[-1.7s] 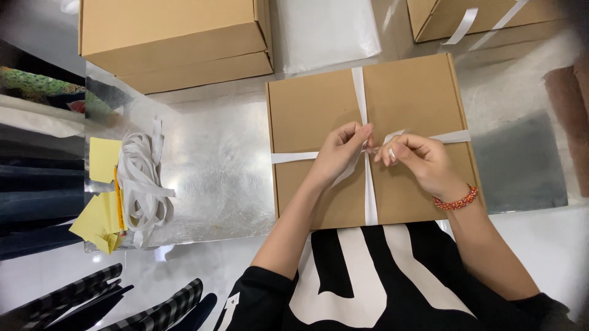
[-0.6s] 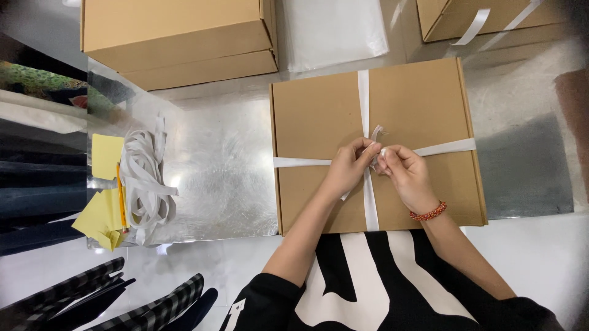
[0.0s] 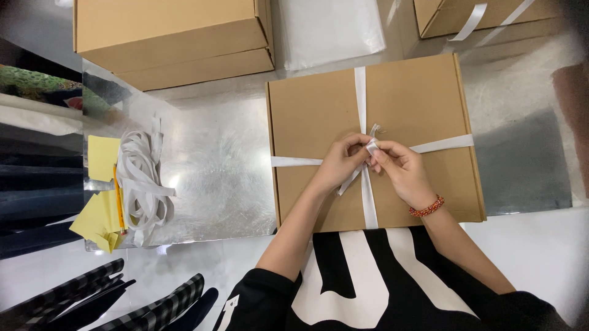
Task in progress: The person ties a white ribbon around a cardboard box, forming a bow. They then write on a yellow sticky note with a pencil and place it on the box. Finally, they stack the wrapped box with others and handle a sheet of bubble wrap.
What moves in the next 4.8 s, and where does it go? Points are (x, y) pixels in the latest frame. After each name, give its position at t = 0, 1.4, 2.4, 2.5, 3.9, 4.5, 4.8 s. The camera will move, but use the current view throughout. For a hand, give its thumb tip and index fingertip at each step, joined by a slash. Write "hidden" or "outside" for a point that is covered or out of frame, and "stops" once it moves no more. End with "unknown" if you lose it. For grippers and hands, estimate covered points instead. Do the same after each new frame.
left hand: (372, 149)/(379, 142) (375, 146)/(376, 135) (374, 163)/(374, 166) (375, 162)/(375, 165) (357, 162)/(364, 161) (384, 176)/(390, 176) (387, 169)/(387, 163)
right hand: (377, 152)/(371, 145) (375, 151)/(390, 136) (388, 151)/(383, 138) (385, 155)/(377, 145) (410, 147)/(410, 142) (372, 120)/(374, 120) (373, 127)/(363, 123)

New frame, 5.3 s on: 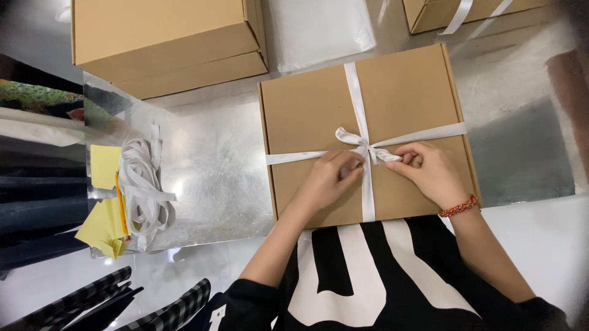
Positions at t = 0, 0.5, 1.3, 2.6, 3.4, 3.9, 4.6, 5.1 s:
cardboard box tied with ribbon: (365, 140) (365, 140) (365, 140) (365, 140) (365, 140) (369, 139) (370, 151) (333, 179)
left hand: (362, 171)/(363, 161) (373, 151)/(377, 141) (373, 148)/(367, 146) (360, 144)/(364, 136) (325, 145)/(327, 141) (286, 159)/(270, 141) (275, 183)/(275, 170) (242, 226)/(243, 213)
right hand: (391, 166)/(397, 156) (401, 144)/(395, 139) (386, 146)/(386, 137) (408, 139)/(411, 135) (420, 135)/(420, 126) (462, 160)/(486, 137) (471, 165)/(473, 145) (419, 170)/(422, 144)

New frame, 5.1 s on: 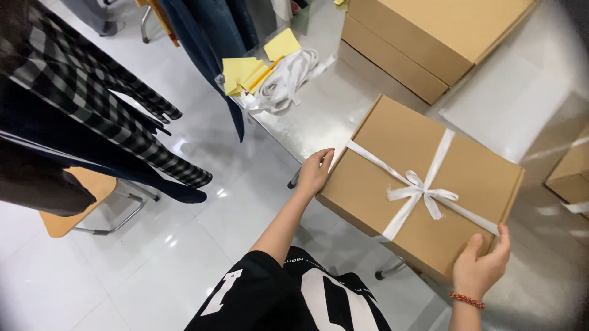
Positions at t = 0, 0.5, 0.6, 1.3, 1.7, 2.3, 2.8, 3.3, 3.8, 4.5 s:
cardboard box tied with ribbon: (421, 187) (435, 204) stops
flat yellow sticky note: (238, 73) (238, 73) (238, 73) (238, 73) (244, 63) (241, 61) (238, 59) (229, 59) (215, 51) (391, 105)
yellow pencil: (264, 75) (264, 75) (264, 75) (264, 75) (264, 75) (264, 75) (264, 75) (263, 72) (268, 61) (429, 144)
folded yellow sticky note: hidden hidden hidden (235, 85) (239, 86) (238, 86) (279, 34) (291, 42) stops
left hand: (331, 153)/(334, 150) (257, 89)/(258, 85) (246, 82)/(247, 78) (226, 71)/(225, 66) (231, 67)/(228, 65) (229, 64)/(228, 67) (229, 66)/(228, 69) (223, 70)/(224, 73) (215, 63)/(215, 61) (390, 120)/(388, 108)
right hand: (480, 239)/(502, 226) (320, 95)/(314, 92) (299, 85)/(293, 83) (261, 58)/(257, 54) (233, 85)/(242, 88) (236, 79)/(241, 86) (277, 25)/(280, 33) (274, 64)/(271, 63) (273, 58)/(271, 52) (404, 114)/(401, 118)

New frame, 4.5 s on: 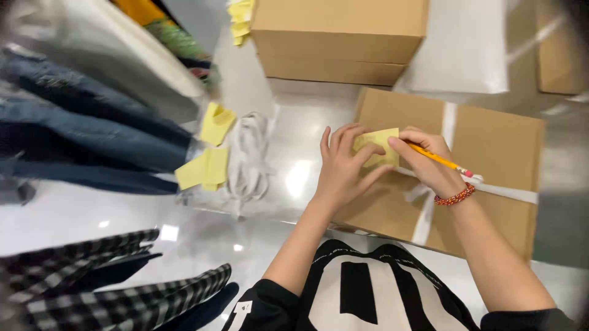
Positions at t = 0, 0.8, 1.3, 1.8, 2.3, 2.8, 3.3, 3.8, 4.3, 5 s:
flat yellow sticky note: (377, 148) (472, 146) (477, 144) (479, 140) stops
yellow pencil: (442, 161) (489, 156) (522, 139) (514, 134) (510, 126) (512, 124) (516, 125) (517, 126) (524, 127) (534, 142)
left hand: (389, 166)/(377, 155) (462, 165)/(459, 156) (458, 165)/(462, 153) (457, 163)/(461, 152) (458, 161)/(463, 151) (458, 160)/(463, 150) (457, 162)/(463, 151) (455, 161)/(462, 150) (459, 138)/(452, 111) (462, 138)/(452, 105)
right hand: (391, 142)/(389, 146) (489, 141)/(502, 134) (540, 117)/(491, 117) (465, 114)/(467, 126) (466, 112)/(465, 131) (469, 113)/(468, 132) (473, 113)/(471, 131) (478, 112)/(474, 131) (479, 112)/(477, 131) (488, 109)/(491, 114)

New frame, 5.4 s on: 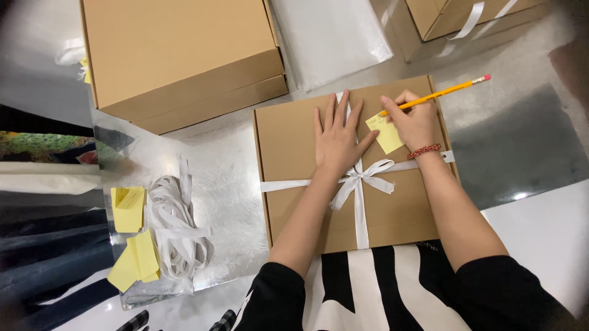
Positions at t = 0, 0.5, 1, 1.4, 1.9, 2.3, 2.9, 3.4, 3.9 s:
yellow pencil: (434, 96) (434, 94) (435, 92) (441, 86) (439, 89) (441, 89) (444, 88) (451, 84) (449, 83)
left hand: (378, 132)/(361, 102) (380, 137)/(380, 122) (379, 139)/(387, 122) stops
right hand: (381, 97)/(390, 110) (386, 97)/(391, 111) (390, 95)/(394, 110) (395, 88)/(400, 103) (394, 92)/(399, 105) (398, 90)/(402, 105) (399, 90)/(403, 105) (403, 85)/(407, 99) (402, 86)/(406, 101)

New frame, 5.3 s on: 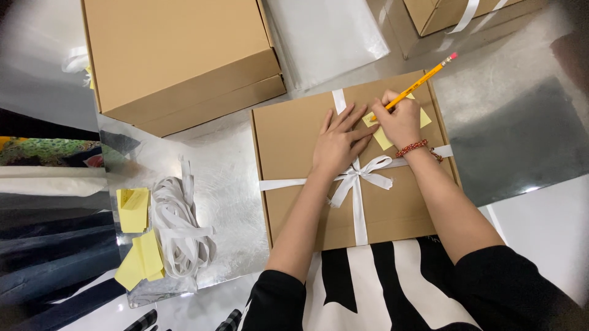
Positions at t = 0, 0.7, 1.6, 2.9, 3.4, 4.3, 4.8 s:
flat yellow sticky note: (392, 123) (392, 123) (392, 123) (392, 120) (400, 113) (370, 134) (369, 140)
yellow pencil: (414, 86) (416, 84) (427, 84) (411, 107) (433, 126) (392, 136) (395, 135)
left hand: (370, 138)/(378, 129) (369, 138)/(377, 129) (369, 137)/(377, 128) (369, 131)/(359, 114) (340, 139)/(335, 118) (344, 138)/(331, 110) (346, 154)/(345, 134)
right hand: (374, 102)/(380, 114) (382, 101)/(387, 111) (388, 94)/(393, 108) (413, 99)/(419, 95) (425, 100)/(440, 103) (386, 122)/(399, 121) (387, 126)/(402, 122)

